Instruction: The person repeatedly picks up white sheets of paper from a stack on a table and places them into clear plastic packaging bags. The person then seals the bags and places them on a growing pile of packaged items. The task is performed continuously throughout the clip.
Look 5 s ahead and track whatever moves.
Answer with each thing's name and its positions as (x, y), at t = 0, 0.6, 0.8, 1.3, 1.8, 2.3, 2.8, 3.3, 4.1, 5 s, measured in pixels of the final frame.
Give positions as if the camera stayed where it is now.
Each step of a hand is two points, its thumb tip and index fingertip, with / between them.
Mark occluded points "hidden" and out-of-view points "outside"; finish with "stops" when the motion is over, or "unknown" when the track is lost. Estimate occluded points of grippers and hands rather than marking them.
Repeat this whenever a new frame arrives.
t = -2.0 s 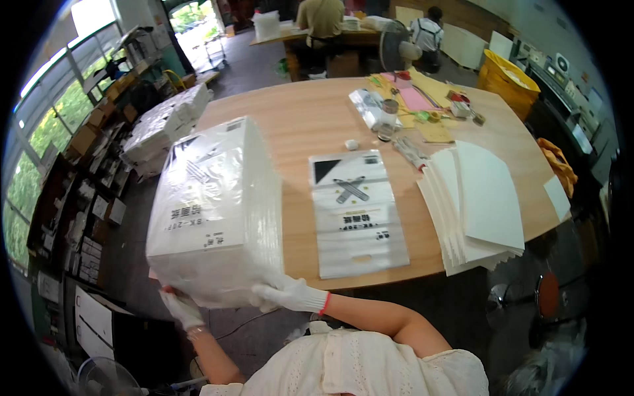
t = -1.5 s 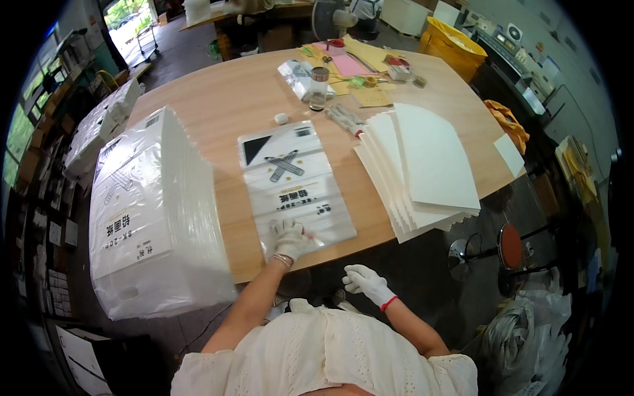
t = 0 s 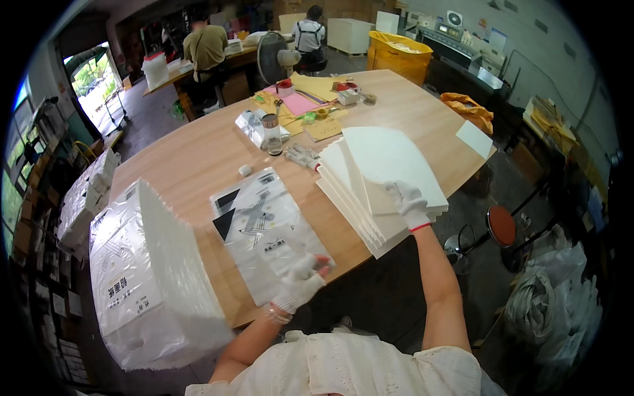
clear printed plastic bag: (272, 238) (266, 243) (267, 241) (272, 229) (279, 253) (282, 261) (160, 256) (117, 265) stops
bundle of white paper sheets: (394, 173) (357, 234) (354, 250) (291, 268) (288, 280) (278, 253) (151, 250) hidden hidden hidden
left hand: (327, 274)/(327, 258) (344, 316)/(342, 285) (283, 260)/(273, 242) (300, 268)/(301, 259) (257, 299)/(254, 295) (262, 328)/(263, 324) (148, 351)/(153, 347) (218, 342)/(220, 338) (246, 243)/(247, 242) (289, 257)/(285, 242)
right hand: (386, 193)/(391, 180) (344, 276)/(349, 264) (359, 292)/(364, 274) (322, 249)/(334, 231) (330, 273)/(327, 259) (350, 313)/(344, 295) (234, 281)/(227, 284) (260, 324)/(256, 322) (296, 259)/(298, 252) (383, 195)/(385, 184)

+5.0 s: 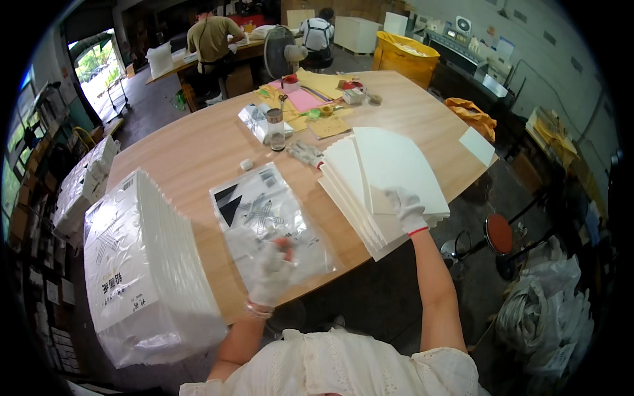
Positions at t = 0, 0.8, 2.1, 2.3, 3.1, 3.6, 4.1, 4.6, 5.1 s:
clear printed plastic bag: (269, 228) (268, 234) (283, 218) (283, 248) (275, 258) (114, 264) (112, 258) stops
bundle of white paper sheets: (398, 173) (383, 249) (301, 280) (296, 282) (275, 254) (112, 259) hidden hidden hidden
clear printed plastic bag: hidden hidden (221, 201) (221, 201) (221, 201) (221, 201) (259, 233) (262, 226) (267, 227)
left hand: (290, 256)/(287, 241) (331, 286)/(328, 264) (255, 256)/(249, 249) (261, 297)/(253, 290) (261, 312)/(260, 312) (109, 349)/(104, 340) (286, 270)/(281, 266) (255, 239)/(256, 239) (267, 224)/(263, 210)
right hand: (387, 198)/(390, 187) (373, 286)/(379, 271) (336, 248)/(339, 232) (340, 283)/(340, 265) (318, 285)/(312, 280) (182, 327)/(179, 329) (323, 301)/(319, 299) (281, 253)/(281, 250) (279, 265)/(277, 252)

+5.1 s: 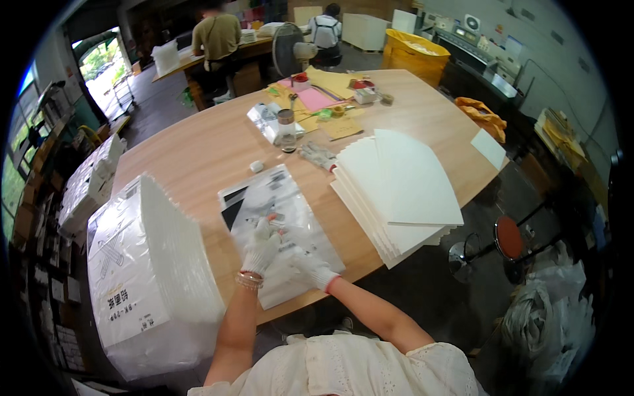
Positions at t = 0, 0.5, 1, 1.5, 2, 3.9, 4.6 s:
clear printed plastic bag: (279, 236) (286, 239) (279, 240) (272, 239) (281, 230) (123, 268) (119, 266)
bundle of white paper sheets: (416, 180) (418, 180) (375, 264) (320, 272) (308, 278) (122, 265) hidden
clear printed plastic bag: hidden hidden hidden hidden hidden (267, 243) (276, 232)
left hand: (278, 231)/(274, 216) (321, 267)/(318, 253) (338, 300)/(340, 289) (294, 252)/(282, 234) (283, 263)/(285, 254) (153, 365)/(151, 357) (292, 268)/(289, 267)
right hand: (290, 272)/(288, 258) (402, 198)/(405, 195) (414, 272)/(402, 272) (355, 297)/(353, 287) (338, 243)/(338, 230) (235, 337)/(230, 336) (300, 272)/(293, 273)

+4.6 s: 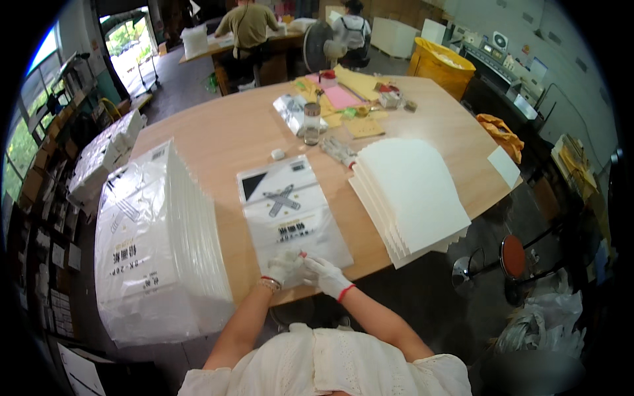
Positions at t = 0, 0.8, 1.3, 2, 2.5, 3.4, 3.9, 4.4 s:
clear printed plastic bag: (291, 218) (300, 227) (294, 231) (285, 223) (281, 223) (310, 273) (303, 267) (124, 240)
bundle of white paper sheets: (414, 193) (414, 193) (403, 223) (350, 262) (306, 261) (311, 276) (302, 257) (122, 232)
left hand: (302, 257)/(298, 256) (287, 238)/(282, 221) (364, 272)/(369, 265) (307, 256)/(300, 232) (311, 270)/(315, 257) (287, 332)/(283, 330) (283, 319)/(283, 315) (98, 315)/(98, 311)
right hand: (310, 261)/(302, 262) (375, 258)/(378, 241) (398, 275)/(393, 266) (374, 296)/(375, 284) (335, 232)/(340, 218) (355, 322)/(358, 318) (360, 300)/(357, 290) (195, 305)/(191, 307)

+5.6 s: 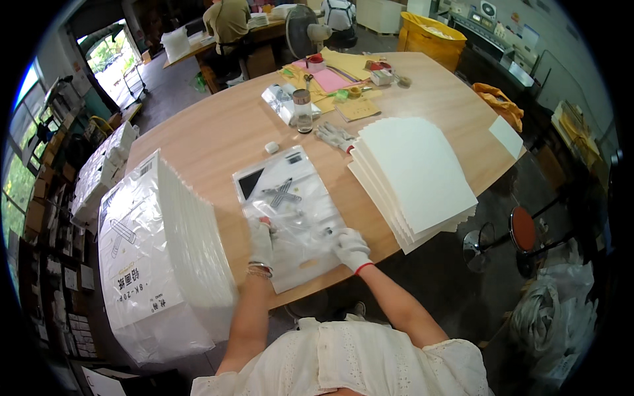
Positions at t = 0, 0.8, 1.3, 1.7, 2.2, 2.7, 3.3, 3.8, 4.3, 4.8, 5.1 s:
clear printed plastic bag: (289, 213) (304, 220) (296, 227) (296, 227) (300, 224) (301, 229) (306, 252) (164, 248) (129, 250) stops
bundle of white paper sheets: (418, 173) (426, 174) (397, 247) (396, 244) (318, 265) (314, 268) (302, 243) (153, 248) hidden hidden hidden
clear printed plastic bag: hidden hidden hidden hidden (265, 175) (265, 175) (265, 175) (265, 175) (265, 175) (290, 215) (287, 215)
left hand: (273, 225)/(277, 225) (313, 254)/(308, 237) (352, 285)/(348, 269) (330, 277)/(319, 253) (332, 266)/(331, 250) (273, 268)/(272, 265) (283, 319)/(282, 317) (145, 360)/(154, 355) (242, 328)/(243, 325) (305, 253)/(302, 254) (268, 226)/(271, 226)
right hand: (325, 245)/(330, 235) (420, 223)/(424, 201) (428, 258)/(419, 253) (384, 284)/(391, 269) (354, 249)/(363, 234) (355, 256)/(351, 244) (373, 303)/(368, 287) (241, 279)/(234, 281) (293, 311)/(290, 309) (326, 271)/(322, 271) (320, 241)/(320, 237)

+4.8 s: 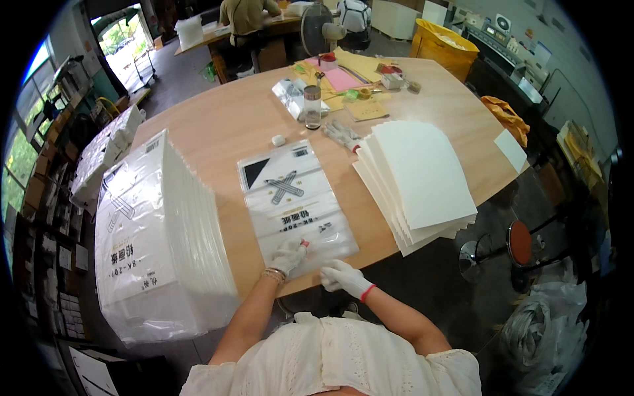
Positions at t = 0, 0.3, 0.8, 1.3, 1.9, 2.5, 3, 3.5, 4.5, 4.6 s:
clear printed plastic bag: (294, 208) (291, 207) (292, 219) (303, 218) (303, 218) (292, 210) (308, 253) (309, 250) (140, 230) (140, 230)
bundle of white paper sheets: (426, 174) (426, 174) (426, 174) (425, 194) (392, 239) (312, 256) (310, 260) (308, 241) (139, 227) (139, 227)
left hand: (305, 247)/(302, 248) (271, 216)/(274, 217) (286, 223)/(281, 206) (369, 255)/(376, 249) (339, 270)/(337, 247) (319, 256)/(320, 246) (286, 305)/(284, 304) (286, 306)/(285, 305) (294, 288)/(293, 284) (308, 261)/(305, 258)
right hand: (325, 267)/(321, 266) (321, 236)/(322, 233) (334, 252)/(332, 236) (403, 238)/(403, 231) (382, 277)/(387, 264) (347, 222)/(348, 212) (359, 288)/(359, 265) (373, 286)/(370, 278) (323, 286)/(319, 286) (342, 283)/(338, 283)

